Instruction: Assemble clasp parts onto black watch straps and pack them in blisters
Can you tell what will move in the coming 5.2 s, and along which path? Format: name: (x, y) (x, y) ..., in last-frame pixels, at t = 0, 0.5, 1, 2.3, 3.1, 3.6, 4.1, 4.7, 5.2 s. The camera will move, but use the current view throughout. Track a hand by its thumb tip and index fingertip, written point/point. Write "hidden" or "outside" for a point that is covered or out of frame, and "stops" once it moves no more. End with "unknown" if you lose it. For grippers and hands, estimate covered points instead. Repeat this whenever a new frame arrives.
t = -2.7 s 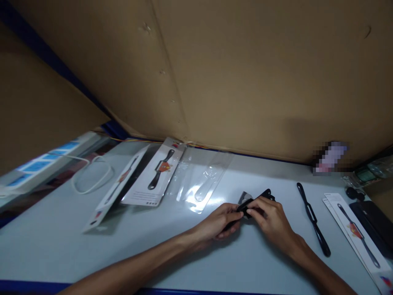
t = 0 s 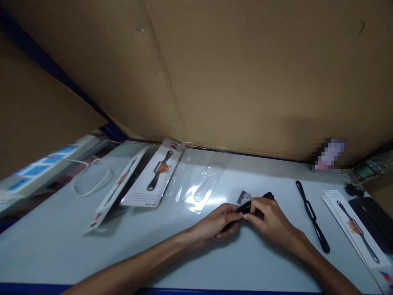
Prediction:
left hand: (247, 212)/(243, 219) (245, 206)/(243, 223) (244, 202)/(241, 223) stops
right hand: (245, 215)/(252, 219) (247, 212)/(248, 215) (248, 216)/(246, 213) (246, 211)/(249, 225) (248, 210)/(250, 222) (246, 212)/(251, 227) (245, 213)/(251, 230) (261, 209)/(257, 211) (258, 211)/(258, 216)

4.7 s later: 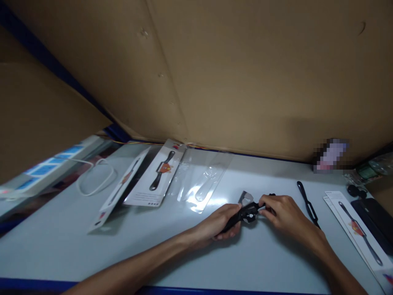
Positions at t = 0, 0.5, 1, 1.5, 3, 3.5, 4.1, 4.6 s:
left hand: (246, 203)/(244, 221) (245, 204)/(249, 216) (245, 202)/(248, 214) (245, 203)/(244, 218) (247, 228)/(252, 218) (251, 223)/(247, 224) (249, 225)/(240, 229) (247, 205)/(235, 222)
right hand: (263, 210)/(259, 211) (260, 211)/(259, 217) (253, 228)/(248, 201) (248, 227)/(249, 209) (259, 217)/(259, 219) (249, 225)/(257, 212) (249, 227)/(258, 215) (250, 221)/(260, 211)

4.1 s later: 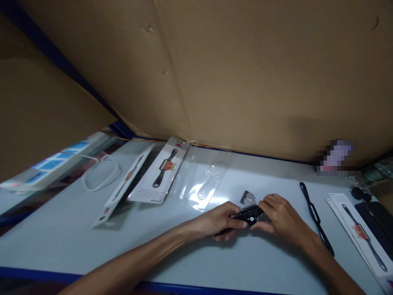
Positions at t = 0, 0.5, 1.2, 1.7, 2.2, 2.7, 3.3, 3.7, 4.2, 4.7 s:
black two-handled strap-like tool with clasp fitted: (251, 214) (253, 211) (253, 214) (253, 215) (252, 219) (251, 217) (254, 220) stops
left hand: (250, 225)/(242, 229) (249, 205)/(237, 222) (251, 226)/(244, 224) (250, 228)/(244, 227) (250, 230)/(242, 230) (253, 226)/(241, 230) (253, 232)/(239, 234) (252, 233)/(240, 235) (252, 234)/(237, 236) (251, 233)/(240, 237)
right hand: (251, 227)/(260, 215) (252, 222)/(262, 211) (262, 220)/(257, 213) (260, 217)/(261, 222) (257, 234)/(247, 204) (252, 228)/(246, 208) (260, 225)/(261, 226) (260, 223)/(262, 226) (262, 224)/(262, 228) (262, 222)/(260, 218)

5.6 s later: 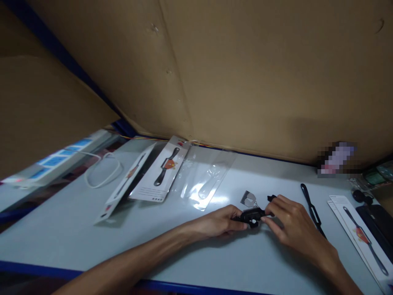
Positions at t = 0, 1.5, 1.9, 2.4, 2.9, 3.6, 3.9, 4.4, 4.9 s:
black two-handled strap-like tool with clasp fitted: (252, 216) (249, 218) (251, 220) (251, 222) (252, 221) (252, 222) stops
left hand: (251, 228)/(242, 232) (253, 232)/(249, 237) (252, 233)/(250, 238) (251, 236)/(250, 242) (251, 234)/(250, 241) (250, 234)/(250, 243) (250, 237)/(250, 245) stops
right hand: (263, 217)/(265, 220) (252, 215)/(251, 223) (259, 226)/(251, 223) (261, 225)/(254, 222) (267, 221)/(267, 224) (266, 222)/(267, 226) (258, 228)/(248, 222) (255, 234)/(248, 231) (252, 233)/(250, 230)

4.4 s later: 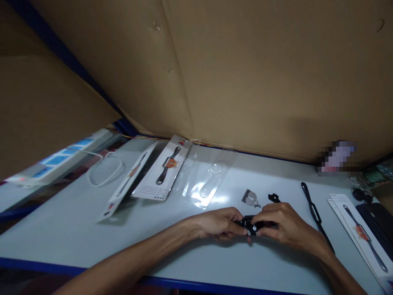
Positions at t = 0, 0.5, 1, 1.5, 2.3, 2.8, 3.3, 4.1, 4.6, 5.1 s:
black two-handled strap-like tool with clasp fitted: (252, 224) (251, 222) (254, 207) (230, 177) (282, 174) (284, 176) (284, 177) (263, 193) (254, 216) (255, 216)
clear plastic blister tray: (211, 179) (211, 179) (211, 179) (211, 179) (211, 179) (210, 176) (207, 174) (230, 213) (245, 240) (242, 235)
left hand: (251, 236)/(250, 244) (250, 236)/(249, 243) (253, 220)/(251, 227) (226, 182)/(229, 179) (230, 180)/(231, 163) (223, 179)/(219, 163) (221, 175)/(213, 171) (242, 191)/(256, 191) (249, 205)/(262, 220) (241, 223)/(261, 211)
right hand: (256, 232)/(249, 229) (253, 231)/(251, 228) (268, 203)/(266, 198) (288, 178)/(287, 184) (285, 182)/(287, 184) (292, 185)/(293, 183) (289, 185)/(290, 187) (279, 195)/(281, 204) (275, 206)/(267, 205) (270, 209)/(269, 209)

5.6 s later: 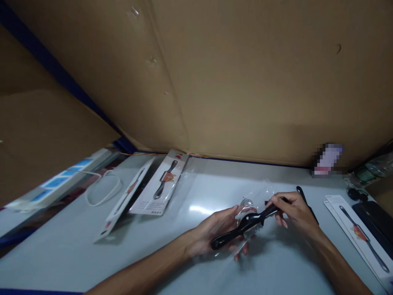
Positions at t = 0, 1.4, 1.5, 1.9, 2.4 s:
black two-handled strap-like tool with clasp fitted: (251, 222) (241, 220) (240, 214) (233, 203) (227, 196)
clear plastic blister tray: (247, 225) (237, 225) (237, 222) (232, 216) (222, 208)
left hand: (241, 203)/(258, 213) (239, 203)/(255, 207) (238, 201)/(255, 210) (230, 192)/(245, 202) (222, 190)/(233, 184)
right hand: (269, 198)/(269, 210) (227, 260)/(222, 242) (229, 264)/(227, 242) (349, 207)/(343, 204) outside

